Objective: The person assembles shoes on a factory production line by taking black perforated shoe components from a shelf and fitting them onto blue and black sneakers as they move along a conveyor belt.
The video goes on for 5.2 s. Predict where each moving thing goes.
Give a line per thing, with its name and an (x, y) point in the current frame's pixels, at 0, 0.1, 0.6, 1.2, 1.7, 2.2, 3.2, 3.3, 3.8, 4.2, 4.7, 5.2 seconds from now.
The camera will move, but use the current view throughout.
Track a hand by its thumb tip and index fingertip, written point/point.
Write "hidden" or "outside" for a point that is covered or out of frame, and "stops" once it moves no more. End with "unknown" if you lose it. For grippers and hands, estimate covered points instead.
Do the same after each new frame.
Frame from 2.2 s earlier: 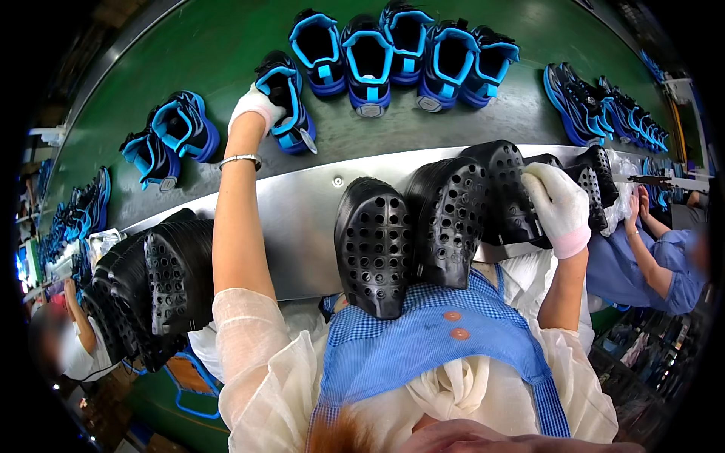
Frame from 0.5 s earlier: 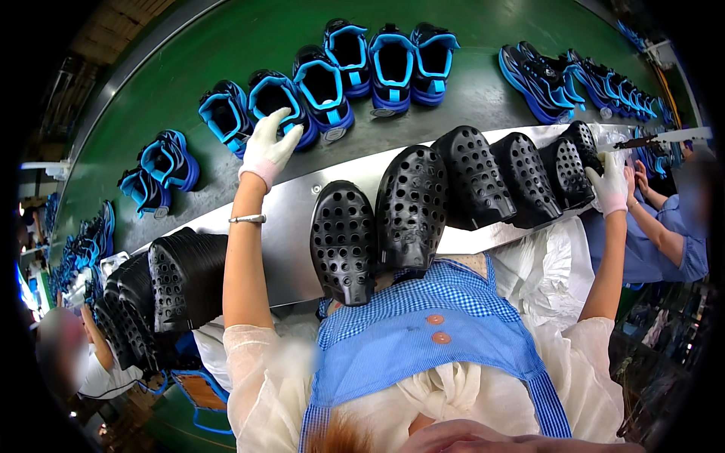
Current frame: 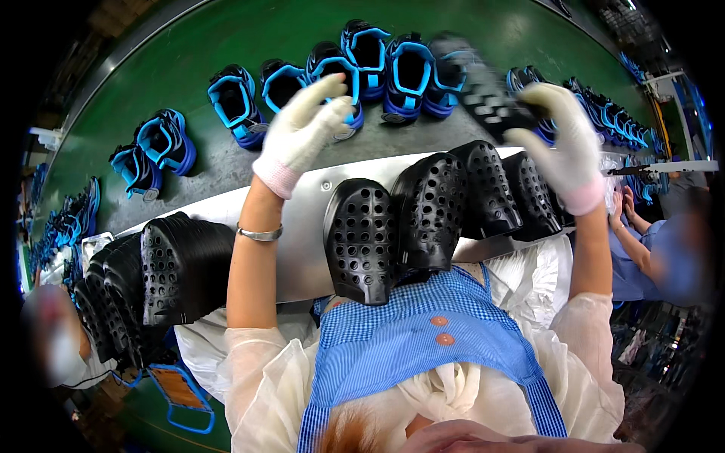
blue and black sneaker: (283, 88) (283, 88) (283, 88) (286, 87) (280, 87) (277, 91) (287, 96) (297, 108) (293, 108) (261, 101) (240, 105) (240, 105)
blue and black sneaker: (334, 77) (334, 77) (334, 77) (334, 77) (334, 77) (334, 77) (334, 77) (334, 77) (334, 77) (334, 77) (317, 84) (357, 91)
blue and black sneaker: (365, 59) (365, 59) (365, 59) (365, 59) (365, 59) (365, 59) (365, 59) (365, 59) (365, 59) (353, 54) (429, 75) (429, 75)
blue and black sneaker: (407, 77) (407, 77) (407, 77) (407, 77) (407, 77) (407, 77) (407, 77) (407, 77) (407, 77) (393, 88) (476, 82) (457, 84)
black perforated shoe insert: (481, 87) (388, 105) (311, 112) (298, 87) hidden hidden hidden hidden hidden hidden hidden hidden
left hand: (345, 103)/(342, 80) (343, 111)/(359, 79) (299, 104)/(318, 100) (313, 119)/(306, 110) (318, 122)/(306, 122) (312, 124)/(301, 125) (316, 153)/(313, 155) (317, 156)/(316, 154) (321, 155)/(317, 154) (283, 124)/(271, 122) (331, 115)/(320, 109) (368, 121)/(355, 123)
right hand: (519, 132)/(527, 95) (446, 135)/(445, 93) (346, 124)/(362, 109) (306, 71)/(339, 65) (287, 104)/(299, 100) (290, 103)/(295, 96) (370, 123)/(376, 115) (414, 127)/(419, 121) (391, 94)/(385, 80) (357, 88)/(361, 78) (470, 102)/(467, 86) (611, 197)/(611, 190)

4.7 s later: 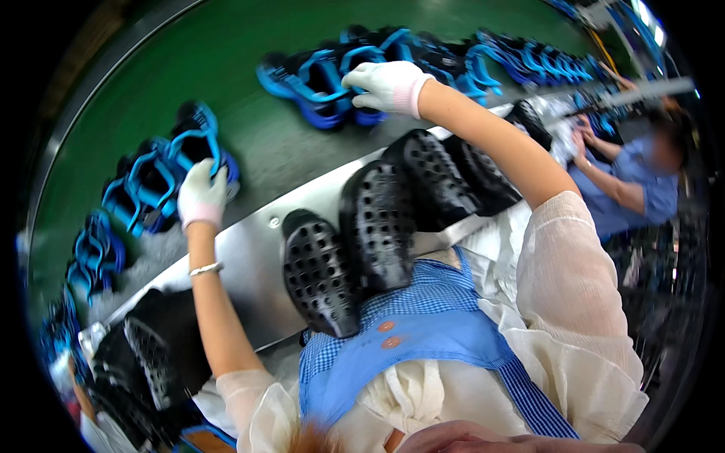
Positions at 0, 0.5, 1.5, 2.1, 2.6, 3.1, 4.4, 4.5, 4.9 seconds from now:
blue and black sneaker: (202, 145) (241, 136) (231, 139) (208, 133) (208, 133) (223, 134) (221, 135) (222, 135) (247, 137)
blue and black sneaker: (362, 74) (335, 86) stops
black perforated shoe insert: hidden (524, 153) (524, 155) (316, 126) (229, 169) (243, 129) hidden hidden hidden
left hand: (225, 169)/(215, 165) (261, 161)/(250, 167) (249, 165)/(237, 147) (234, 124)/(267, 101) (181, 167)/(203, 148) (266, 153)/(255, 147) (278, 153)/(266, 161) (282, 165)/(272, 171) (286, 183)/(283, 187)
right hand: (357, 101)/(350, 84) (553, 150)/(553, 141) (537, 184)/(539, 160) (382, 159)/(364, 97) (251, 188)/(267, 155) (254, 122)/(276, 100) (252, 141)/(246, 137) (262, 154)/(263, 148) (437, 123)/(438, 117)

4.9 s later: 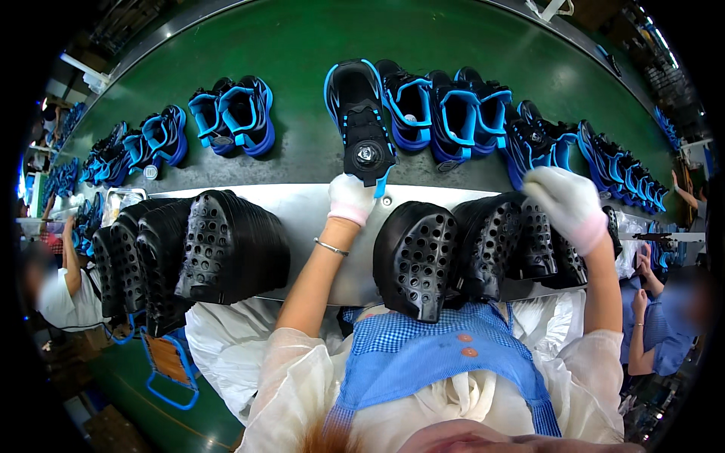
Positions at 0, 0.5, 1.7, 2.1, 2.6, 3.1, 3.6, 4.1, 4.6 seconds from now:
blue and black sneaker: (360, 119) (325, 110) (278, 114) stops
blue and black sneaker: (406, 104) (406, 104) (384, 100) (373, 106) (352, 107) (352, 107) (375, 104) (350, 101) (338, 103)
black perforated shoe insert: hidden hidden (605, 231) (603, 231) (423, 128) (415, 123) (448, 127) (406, 125) (355, 106)
left hand: (376, 176)/(371, 179) (342, 158)/(331, 154) (406, 140)/(394, 126) (401, 137)/(382, 109) (436, 123)/(446, 118) (422, 120)/(428, 119) (410, 134)/(401, 113) (382, 139)/(378, 125) (378, 143)/(371, 134)
right hand: (533, 188)/(535, 183) (614, 241)/(613, 236) (608, 249)/(619, 239) (623, 231)/(629, 223) (475, 166)/(476, 127) (454, 154)/(465, 138) (483, 148)/(500, 141) (429, 121)/(450, 116) (357, 104)/(376, 101)

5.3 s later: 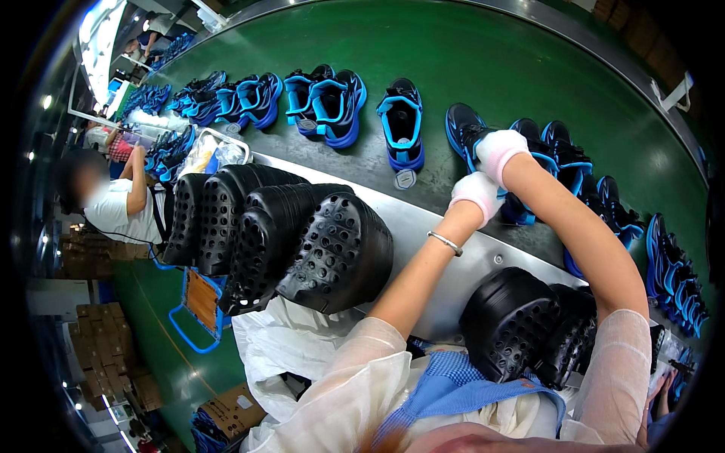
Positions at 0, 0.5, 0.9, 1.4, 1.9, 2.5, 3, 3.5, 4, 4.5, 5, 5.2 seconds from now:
blue and black sneaker: (471, 139) (470, 136) (464, 137) (462, 143) (463, 151) (454, 144) (414, 137) stops
blue and black sneaker: (530, 164) (530, 164) (530, 164) (530, 164) (530, 164) (530, 164) (546, 191) (535, 186) (535, 182) (542, 248) stops
blue and black sneaker: (566, 156) (566, 156) (566, 156) (566, 156) (562, 166) (584, 185) (590, 174) stops
black perforated shoe insert: hidden hidden hidden hidden hidden hidden hidden hidden (645, 352) (633, 271) (570, 214) (563, 215)
left hand: (503, 199)/(489, 193) (506, 190)/(490, 186) (497, 193)/(483, 189) (481, 202)/(477, 203) (479, 220)/(475, 223) (481, 170)/(481, 142) (540, 216)/(526, 208) (530, 223)/(514, 214) (540, 228)/(526, 212) (623, 262)/(607, 235) (583, 196)/(577, 189) (567, 184)/(559, 173)
right hand: (489, 162)/(488, 158) (494, 158)/(490, 155) (485, 152)/(482, 149) (518, 198)/(531, 198) (557, 201)/(557, 182) (582, 217)/(587, 213) (669, 298)/(673, 284) (628, 383)/(645, 366) (634, 389)/(647, 372) (633, 323)/(651, 292) (578, 262)/(590, 227) (570, 252)/(580, 232)

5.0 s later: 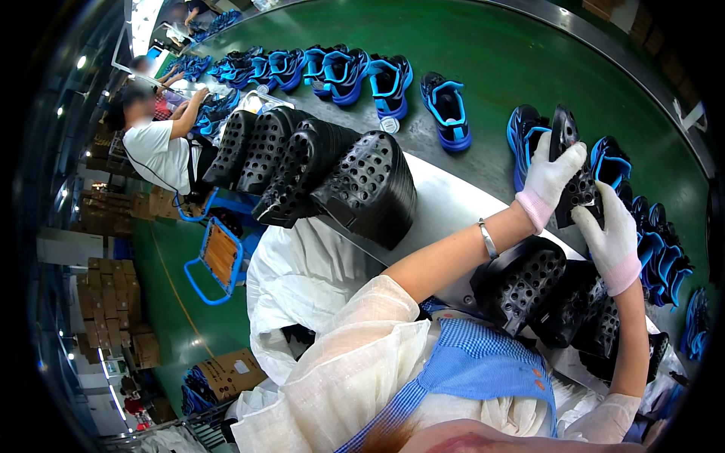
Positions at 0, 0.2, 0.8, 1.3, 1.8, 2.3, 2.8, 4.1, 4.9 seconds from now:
blue and black sneaker: (528, 142) (528, 142) (523, 139) (524, 142) (519, 142) (513, 140) (509, 139) (522, 155) (496, 137)
black perforated shoe insert: (572, 168) (566, 171) (555, 173) (537, 153) hidden hidden hidden hidden hidden
left hand: (581, 148)/(577, 146) (568, 141)/(564, 138) (528, 185)/(526, 169) (539, 191)/(533, 186) (539, 196)/(529, 185) (539, 195)/(529, 183) (537, 192)/(525, 182) (535, 219)/(526, 204) (530, 197)/(519, 186)
right hand: (580, 212)/(592, 185) (573, 202)/(583, 189) (570, 183)/(584, 189) (551, 155)/(565, 157) (536, 164)/(536, 161) (522, 154)/(523, 154) (532, 155)/(530, 153) (559, 118)/(565, 115) (601, 192)/(601, 190)

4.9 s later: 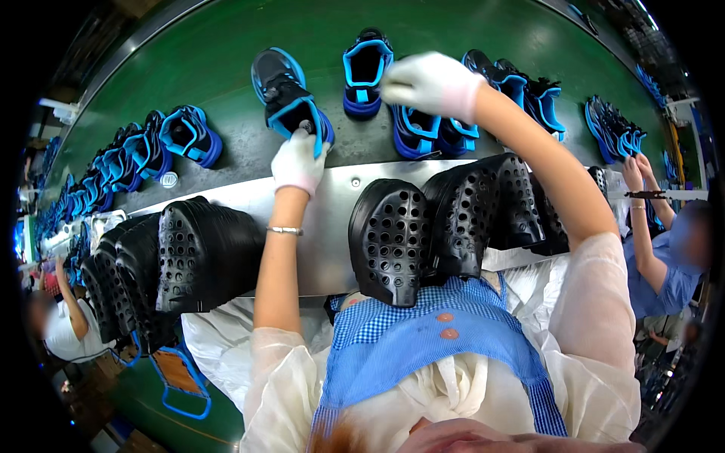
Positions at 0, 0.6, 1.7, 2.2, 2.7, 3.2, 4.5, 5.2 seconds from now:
blue and black sneaker: (291, 100) (254, 89) stops
blue and black sneaker: (366, 74) (366, 68) (327, 91) (328, 87) (324, 90) (262, 117) (299, 92) (294, 93)
blue and black sneaker: (415, 127) (435, 105) (392, 87) stops
black perforated shoe insert: hidden hidden (585, 183) (583, 184) (585, 193) (330, 109) (345, 107) hidden
left hand: (329, 144)/(315, 140) (336, 100)/(347, 80) (353, 137)/(346, 138) (362, 131)/(353, 129) (359, 133)/(347, 132) (327, 111)/(356, 86) (342, 128)/(334, 117) (347, 133)/(332, 132)
right hand: (388, 93)/(392, 88) (475, 135)/(461, 119) (593, 207)/(599, 197) (593, 203)/(601, 193) (608, 185)/(617, 172) (403, 137)/(388, 96) (363, 100)/(394, 98) (306, 104)/(323, 99)

